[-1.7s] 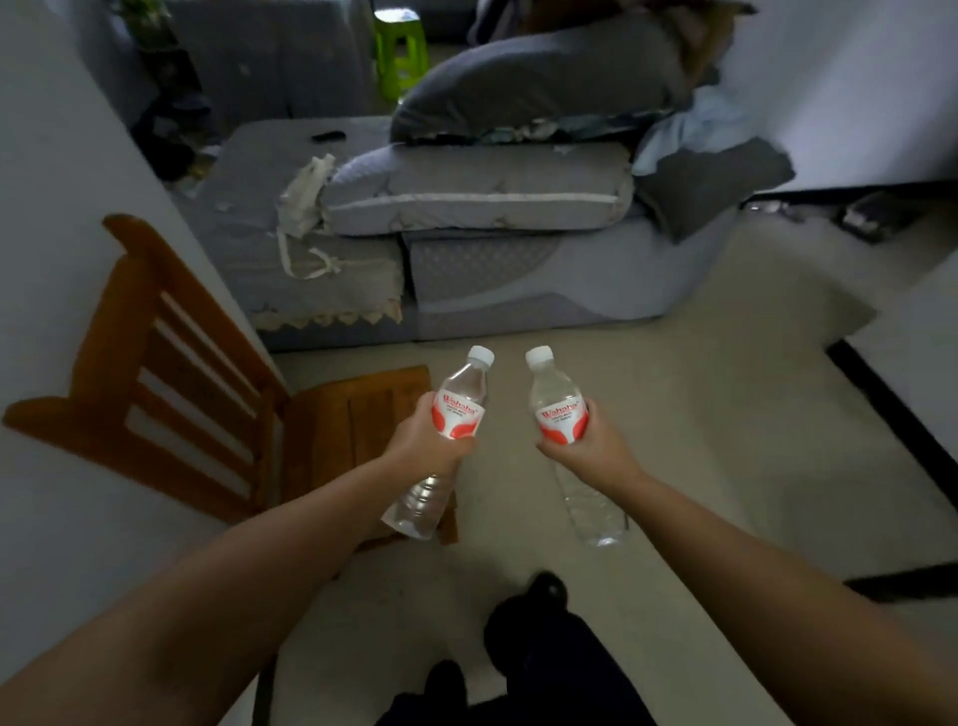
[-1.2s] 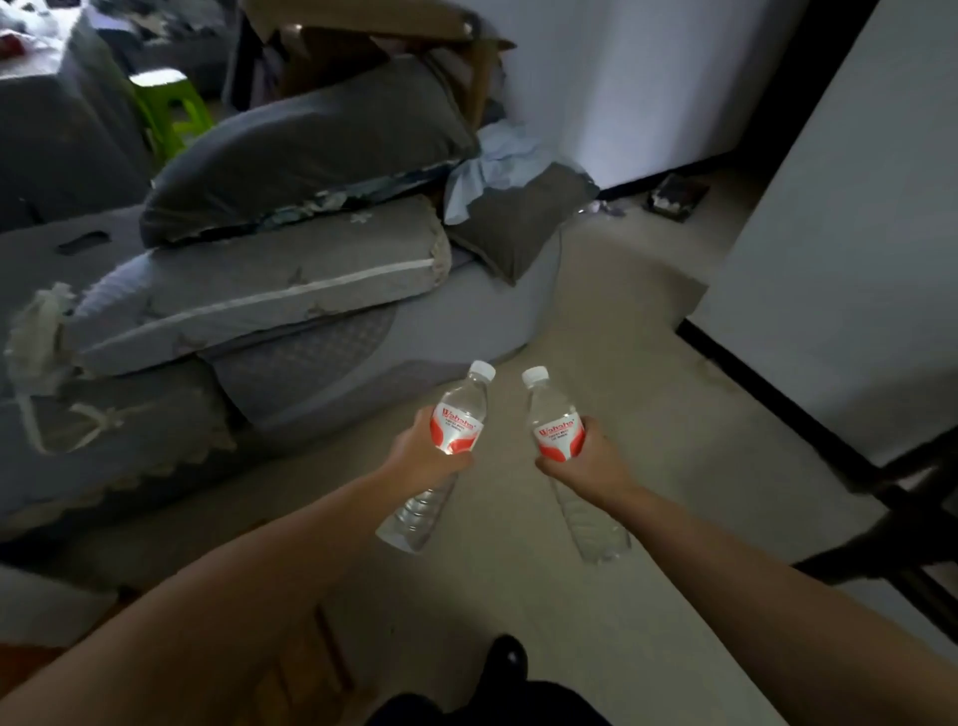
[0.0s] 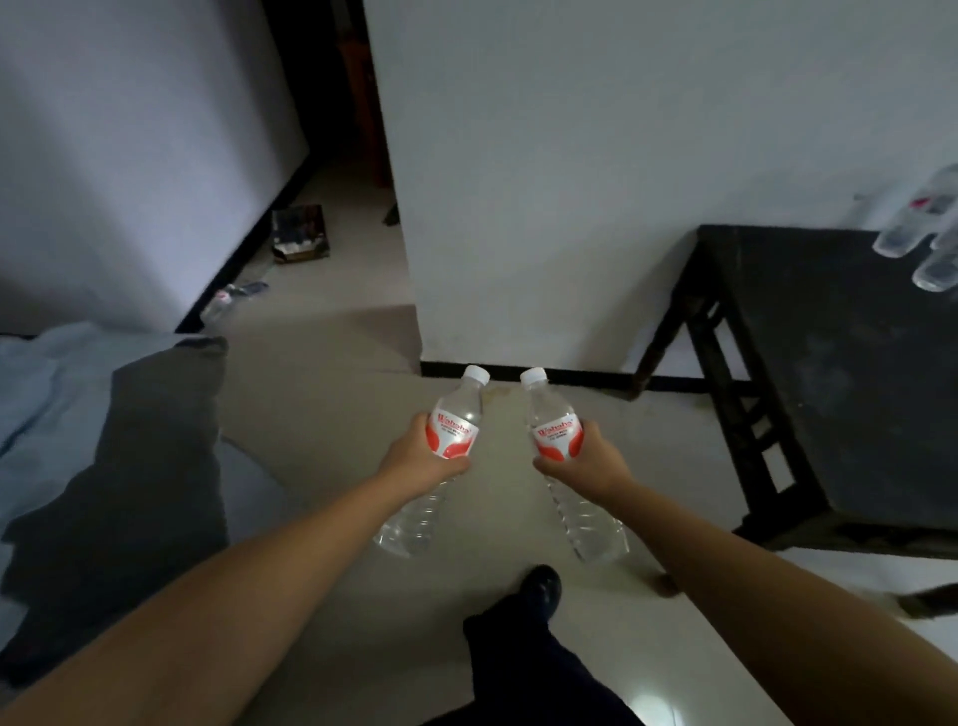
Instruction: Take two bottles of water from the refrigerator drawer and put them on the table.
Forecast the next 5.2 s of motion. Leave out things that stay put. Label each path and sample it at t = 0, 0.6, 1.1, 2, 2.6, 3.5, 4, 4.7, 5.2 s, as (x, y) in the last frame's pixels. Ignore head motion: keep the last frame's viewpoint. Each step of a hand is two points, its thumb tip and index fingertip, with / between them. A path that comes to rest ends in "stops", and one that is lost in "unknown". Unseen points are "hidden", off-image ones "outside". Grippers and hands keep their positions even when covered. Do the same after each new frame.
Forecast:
clear water bottle with red-white label: (439, 460) (564, 287) (643, 215) outside outside outside outside hidden hidden
clear water bottle with red-white label: (569, 461) (664, 306) (714, 262) outside outside outside outside hidden hidden
left hand: (472, 460)/(445, 420) (589, 287)/(570, 271) (659, 216)/(657, 202) outside outside outside (796, 217)/(795, 222) (547, 182)/(542, 186) (464, 225)/(473, 221)
right hand: (533, 461)/(567, 423) (640, 300)/(669, 288) (697, 246)/(736, 254) outside outside outside (854, 245)/(854, 253) (604, 189)/(602, 194) (501, 211)/(495, 217)

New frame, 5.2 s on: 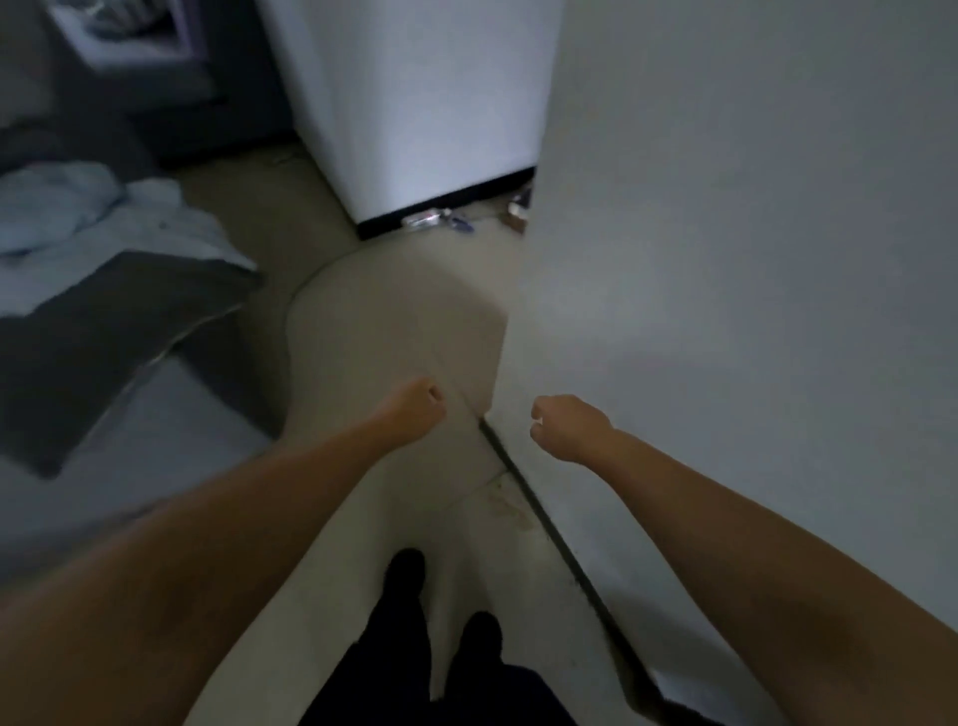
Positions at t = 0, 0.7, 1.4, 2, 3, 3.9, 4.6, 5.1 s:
left hand: (435, 405)/(437, 415) outside outside unknown
right hand: (536, 419)/(539, 413) (53, 570)/(85, 557) outside outside unknown

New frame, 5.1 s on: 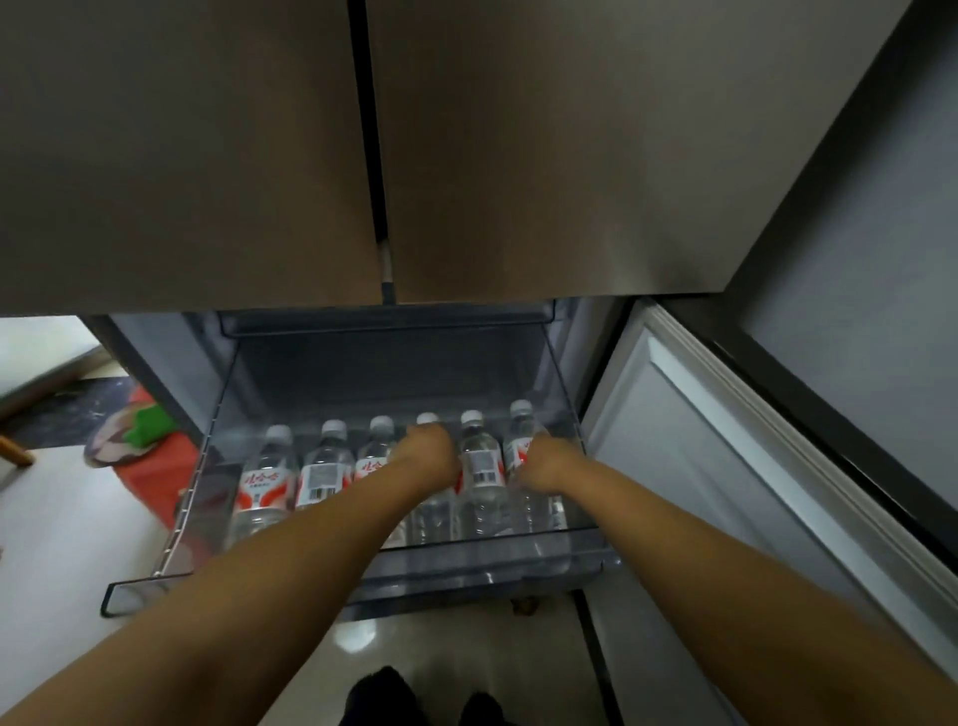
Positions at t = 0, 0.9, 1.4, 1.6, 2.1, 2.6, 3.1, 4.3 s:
clear water bottle with red-white label: (434, 491) (432, 490) (416, 462) (413, 450) (437, 442) (459, 438) (475, 510) hidden
clear water bottle with red-white label: (531, 467) (529, 470) (517, 429) (515, 425) (529, 432) (541, 436) (587, 556) hidden
left hand: (452, 463)/(440, 447) (467, 458)/(434, 437) (422, 422)/(405, 399) (408, 409)/(398, 403) (435, 385)/(459, 411) (480, 388)/(503, 412) (525, 491)/(534, 495) unknown
right hand: (515, 479)/(523, 459) (504, 446)/(538, 426) (507, 407)/(518, 375) (508, 397)/(510, 377) (521, 370)/(497, 411) (537, 373)/(508, 399) (568, 516)/(569, 493) unknown

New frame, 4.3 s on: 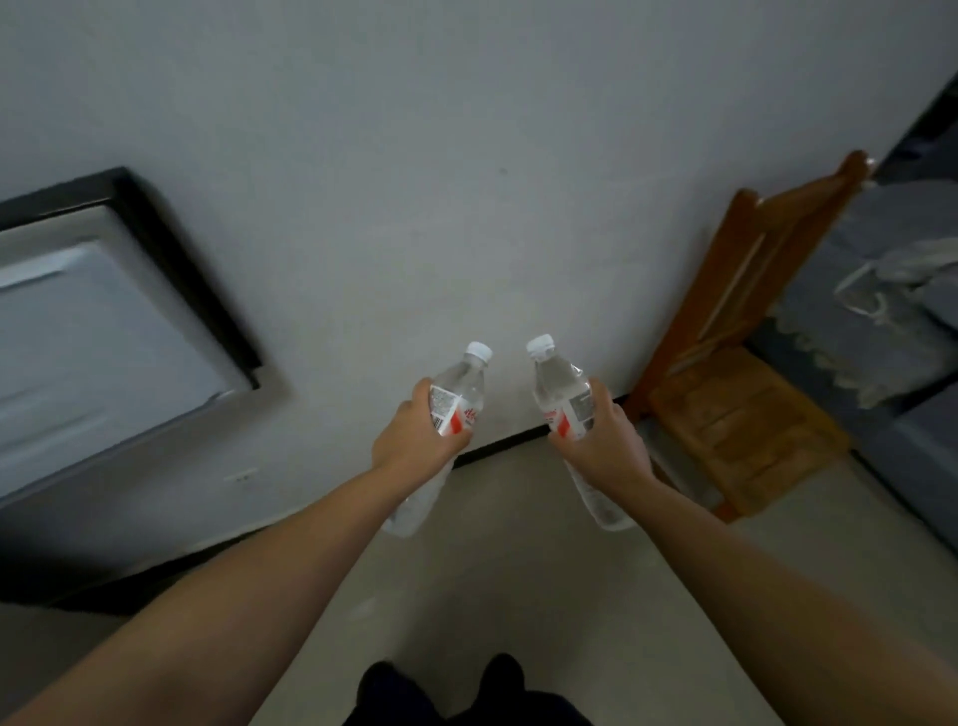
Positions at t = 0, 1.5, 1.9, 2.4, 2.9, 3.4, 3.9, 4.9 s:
clear water bottle with red-white label: (440, 437) outside outside outside hidden hidden hidden hidden
clear water bottle with red-white label: (578, 431) outside outside outside hidden hidden hidden hidden
left hand: (473, 423)/(439, 385) outside outside outside unknown
right hand: (548, 425)/(580, 377) outside outside unknown

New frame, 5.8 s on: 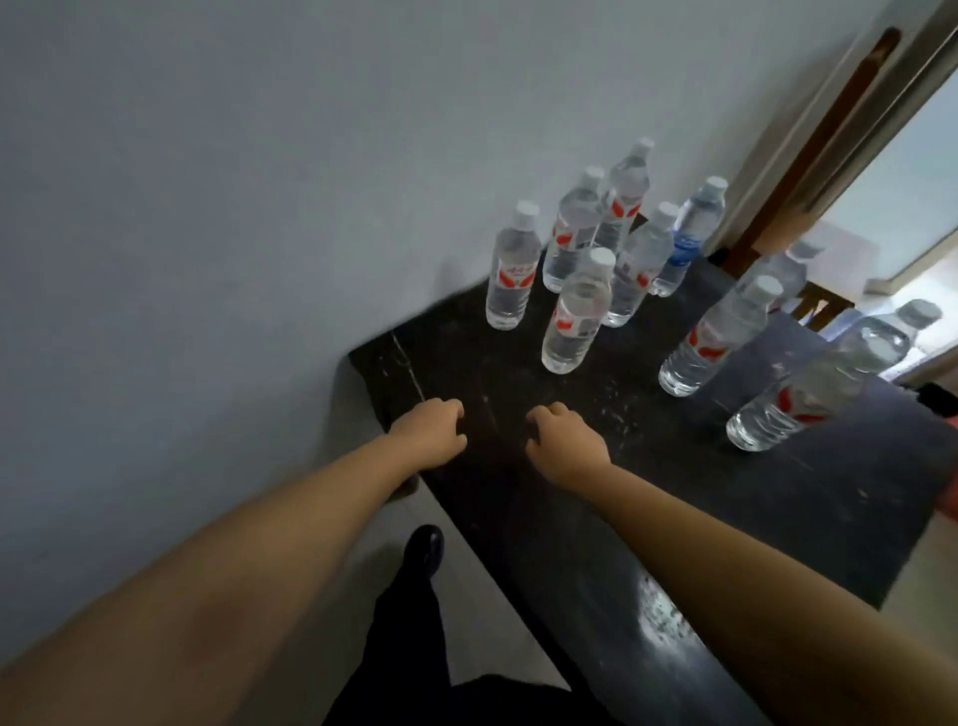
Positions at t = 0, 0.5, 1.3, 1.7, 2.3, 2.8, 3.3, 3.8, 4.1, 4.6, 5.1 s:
left hand: (465, 434)/(460, 412) (290, 591)/(281, 557) outside unknown
right hand: (532, 437)/(531, 417) (399, 544)/(385, 504) outside unknown

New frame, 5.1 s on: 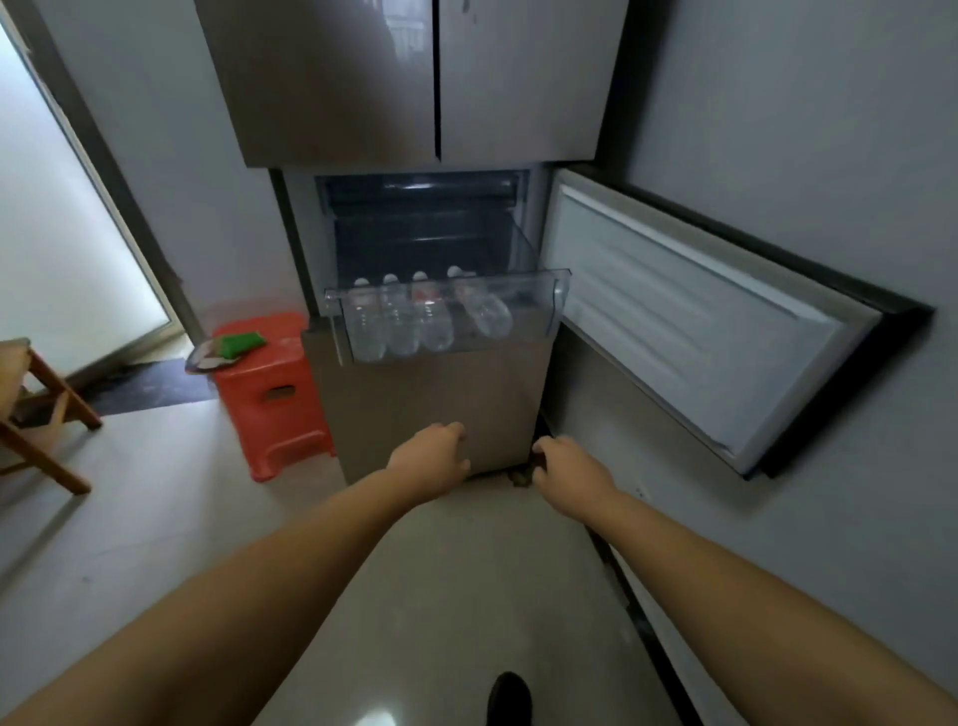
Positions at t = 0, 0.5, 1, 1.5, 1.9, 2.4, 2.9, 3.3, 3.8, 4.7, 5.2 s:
clear water bottle with red-white label: (431, 313) (431, 313) (431, 313) (434, 302) (439, 295) (455, 247) (481, 233) (557, 323) (689, 552) outside hidden
clear water bottle with red-white label: (481, 304) (481, 304) (481, 304) (478, 305) (484, 301) (496, 243) (532, 255) (631, 376) outside hidden hidden
left hand: (465, 457)/(459, 437) (458, 268)/(454, 263) (438, 279)/(429, 287) (453, 306)/(416, 295) (454, 295)/(422, 288) (466, 234)/(460, 251) (507, 228)/(503, 229) (579, 334)/(587, 309) (700, 588)/(753, 546) unknown
right hand: (538, 465)/(537, 449) (500, 274)/(498, 268) (470, 277)/(479, 270) (461, 306)/(479, 273) (467, 289)/(483, 277) (485, 227)/(483, 238) (516, 235)/(523, 240) (602, 343)/(655, 352) (735, 669)/outside unknown

